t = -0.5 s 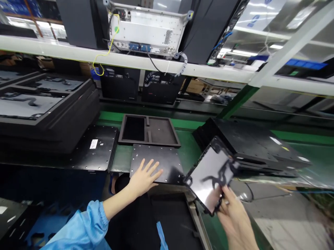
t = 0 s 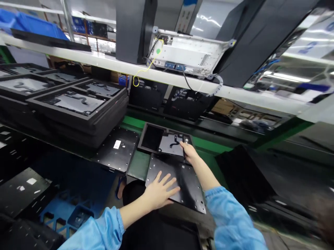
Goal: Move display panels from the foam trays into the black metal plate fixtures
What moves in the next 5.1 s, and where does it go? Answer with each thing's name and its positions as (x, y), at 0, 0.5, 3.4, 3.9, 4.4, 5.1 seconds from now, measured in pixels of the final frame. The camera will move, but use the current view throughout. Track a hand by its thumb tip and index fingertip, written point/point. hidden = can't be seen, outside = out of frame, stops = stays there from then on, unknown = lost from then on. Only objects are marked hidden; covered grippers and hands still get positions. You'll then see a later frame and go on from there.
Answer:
silver display panel with black flex cable: (173, 144) (156, 140) stops
black metal plate with white label: (118, 149) (118, 149) (118, 149) (118, 149) (119, 152) (123, 187)

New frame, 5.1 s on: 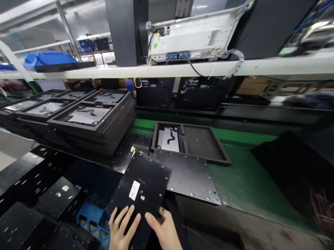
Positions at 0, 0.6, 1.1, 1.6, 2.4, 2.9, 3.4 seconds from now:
black metal plate with white label: (139, 194) (186, 181) (184, 179) (184, 179) (184, 178) (184, 180) (183, 178)
left hand: (135, 232)/(139, 216) (163, 196)/(165, 176) (201, 167)/(193, 160) (201, 168)/(194, 162) (201, 168)/(194, 162) (202, 174)/(195, 161) (191, 196)/(200, 189)

